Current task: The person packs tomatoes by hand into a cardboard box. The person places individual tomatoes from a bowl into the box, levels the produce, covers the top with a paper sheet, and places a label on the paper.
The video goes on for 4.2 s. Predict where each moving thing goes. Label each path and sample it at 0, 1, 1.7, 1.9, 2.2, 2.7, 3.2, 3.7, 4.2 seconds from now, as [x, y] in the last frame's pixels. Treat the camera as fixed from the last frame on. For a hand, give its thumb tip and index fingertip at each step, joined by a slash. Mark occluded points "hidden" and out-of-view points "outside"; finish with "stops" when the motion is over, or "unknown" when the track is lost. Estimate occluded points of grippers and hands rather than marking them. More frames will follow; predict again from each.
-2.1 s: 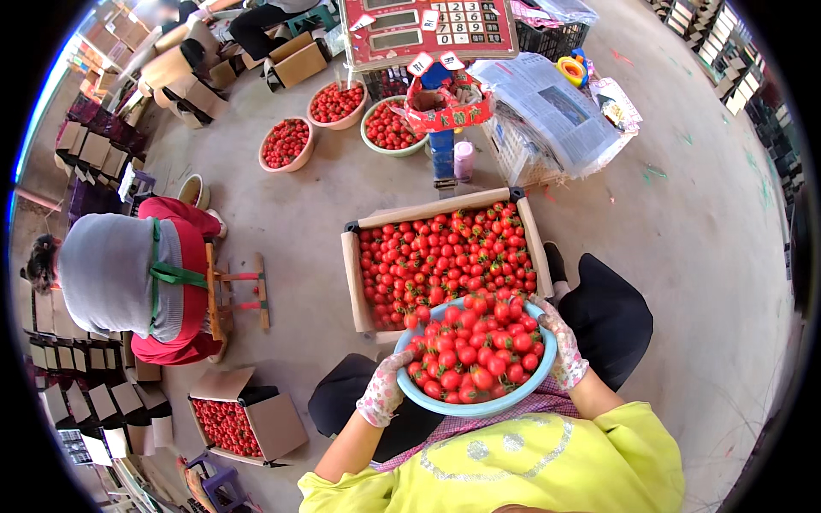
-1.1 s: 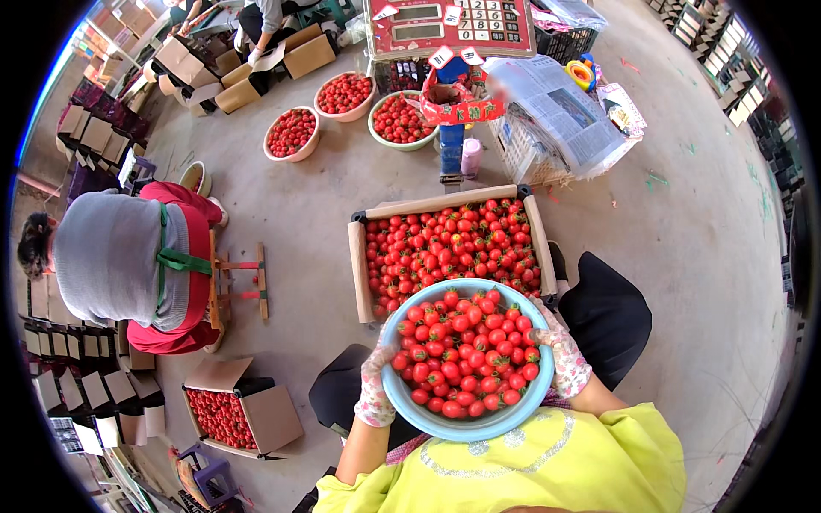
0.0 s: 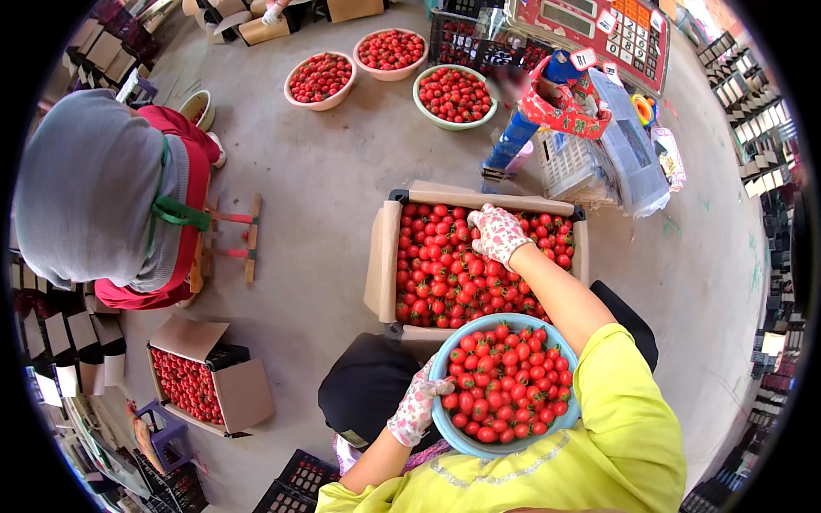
light blue bowl of tomatoes: [504, 385] [507, 382] [518, 385] [511, 391] [505, 393] [497, 365] [501, 373] [516, 387] [518, 373]
left hand: [454, 388]/[459, 349] [455, 382]/[463, 347] [458, 386]/[471, 349] [450, 392]/[461, 354] [442, 390]/[455, 360] [431, 350]/[445, 319] [435, 360]/[449, 326] [457, 368]/[468, 354] [462, 359]/[473, 327]
right hand: [481, 240]/[476, 226] [562, 277]/[555, 264] [576, 344]/[572, 310] [574, 347]/[568, 319] [565, 345]/[553, 317] [560, 330]/[551, 298] [561, 340]/[557, 306] [581, 337]/[572, 320] [574, 336]/[571, 312]

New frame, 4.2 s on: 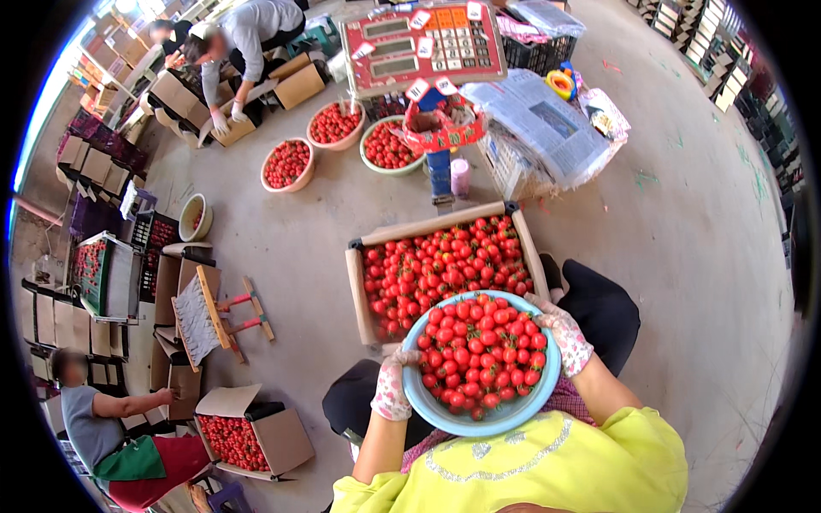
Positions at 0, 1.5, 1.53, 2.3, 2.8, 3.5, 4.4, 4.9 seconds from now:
light blue bowl of tomatoes: [480, 362] [404, 289] [395, 279] [349, 220] [352, 210] stops
left hand: [420, 358]/[429, 331] [369, 346]/[373, 332] [360, 337]/[364, 323] [346, 246]/[347, 243] [433, 288]/[435, 269] [403, 334]/[410, 320] [396, 283]/[394, 266] [444, 320]/[451, 299]
right hand: [533, 317]/[525, 297] [423, 201]/[406, 193] [420, 190]/[405, 183] [483, 281]/[473, 275] [456, 298]/[447, 281] [482, 284]/[471, 272] [469, 261]/[464, 246] [474, 316]/[464, 294]

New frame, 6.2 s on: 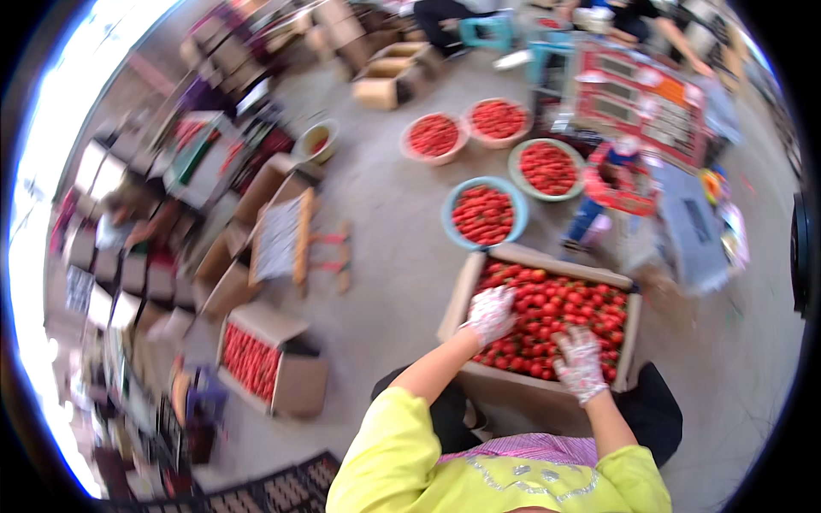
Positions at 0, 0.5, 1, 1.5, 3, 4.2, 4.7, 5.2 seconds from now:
left hand: [512, 315]/[511, 290] [510, 341]/[516, 307] [515, 375]/[524, 344] [517, 365]/[525, 344] [547, 367]/[555, 347] [530, 282]/[521, 269] [544, 283]/[534, 272] [573, 346]/[584, 331]
right hand: [561, 357]/[561, 332] [571, 373]/[574, 356] [584, 382]/[585, 367] [571, 377]/[569, 363] [611, 339]/[612, 330] [574, 374]/[574, 359] [600, 349]/[599, 342] [602, 346]/[606, 335]

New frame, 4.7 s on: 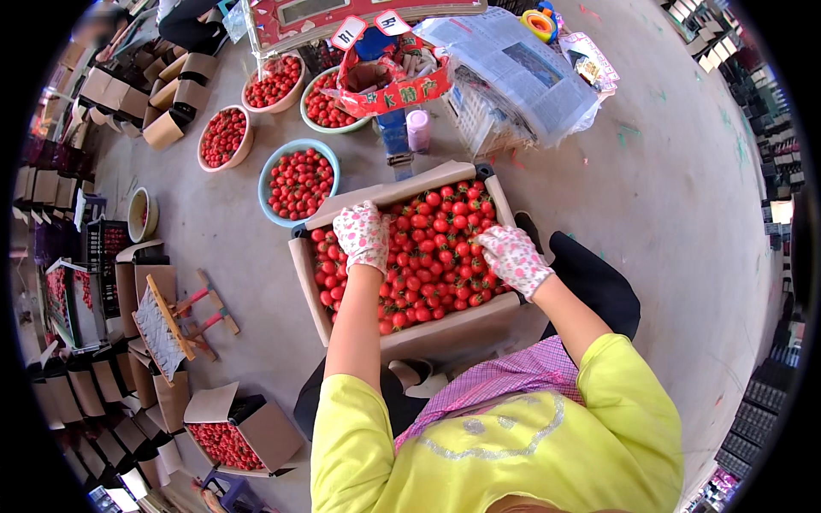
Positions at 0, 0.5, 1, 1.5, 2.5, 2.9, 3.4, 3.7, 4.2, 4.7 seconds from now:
left hand: [387, 218]/[371, 213] [454, 264]/[457, 243] [451, 245]/[449, 239] [460, 242]/[454, 232] [443, 259]/[438, 234] [459, 270]/[461, 240] [446, 289]/[444, 270] [428, 298]/[417, 271] [403, 303]/[395, 281] [392, 310]/[381, 288]
right hand: [486, 252]/[482, 244] [486, 248]/[485, 234] [498, 298]/[496, 283] [488, 253]/[478, 242] [479, 289]/[469, 271] [481, 248]/[477, 233] [475, 235]/[473, 230] [486, 253]/[483, 240] [366, 230]/[361, 228] [348, 238]/[343, 238]

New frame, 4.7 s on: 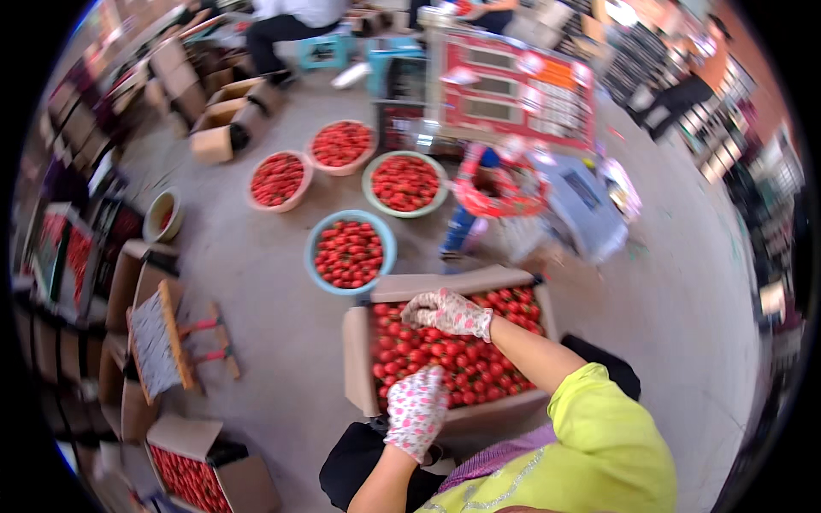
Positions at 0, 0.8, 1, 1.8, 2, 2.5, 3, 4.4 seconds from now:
newspaper sheet with clear plastic film: [581, 205] [581, 205] [581, 205] [573, 194] [579, 194] [589, 188] [575, 187] [454, 353]
left hand: [444, 390]/[438, 369] [457, 389]/[457, 371] [467, 386]/[468, 369] [584, 297]/[591, 287] [589, 286]/[593, 279] [602, 193]/[589, 186] [570, 181]/[568, 186] [350, 314]/[351, 310]
right hand: [412, 318]/[405, 318] [571, 259]/[578, 241] [586, 255]/[591, 242] [605, 225]/[602, 232] [609, 223]/[607, 227] [594, 206]/[593, 202] [591, 214]/[586, 208] [531, 309]/[535, 289]

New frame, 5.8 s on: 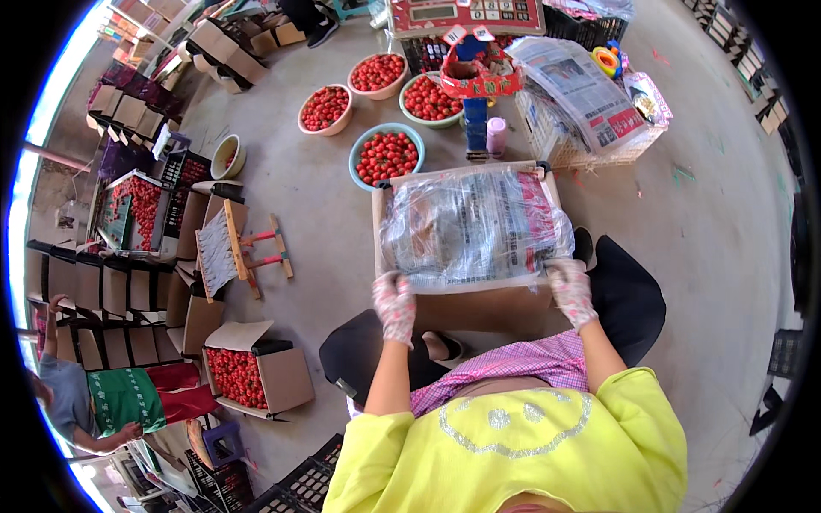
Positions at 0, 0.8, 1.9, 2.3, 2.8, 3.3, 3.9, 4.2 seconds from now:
left hand: [405, 276]/[396, 275] [418, 284]/[421, 259] [483, 244]/[483, 221] [488, 239]/[487, 217] [499, 298]/[501, 284] [482, 243]/[486, 218] [470, 251]/[478, 233] [460, 219]/[459, 217]
right hand: [551, 273]/[552, 263] [543, 257]/[543, 237] [498, 149]/[510, 156] [527, 170]/[511, 165] [537, 215]/[532, 213] [574, 310]/[578, 308] [546, 293]/[536, 294] [539, 223]/[518, 223]

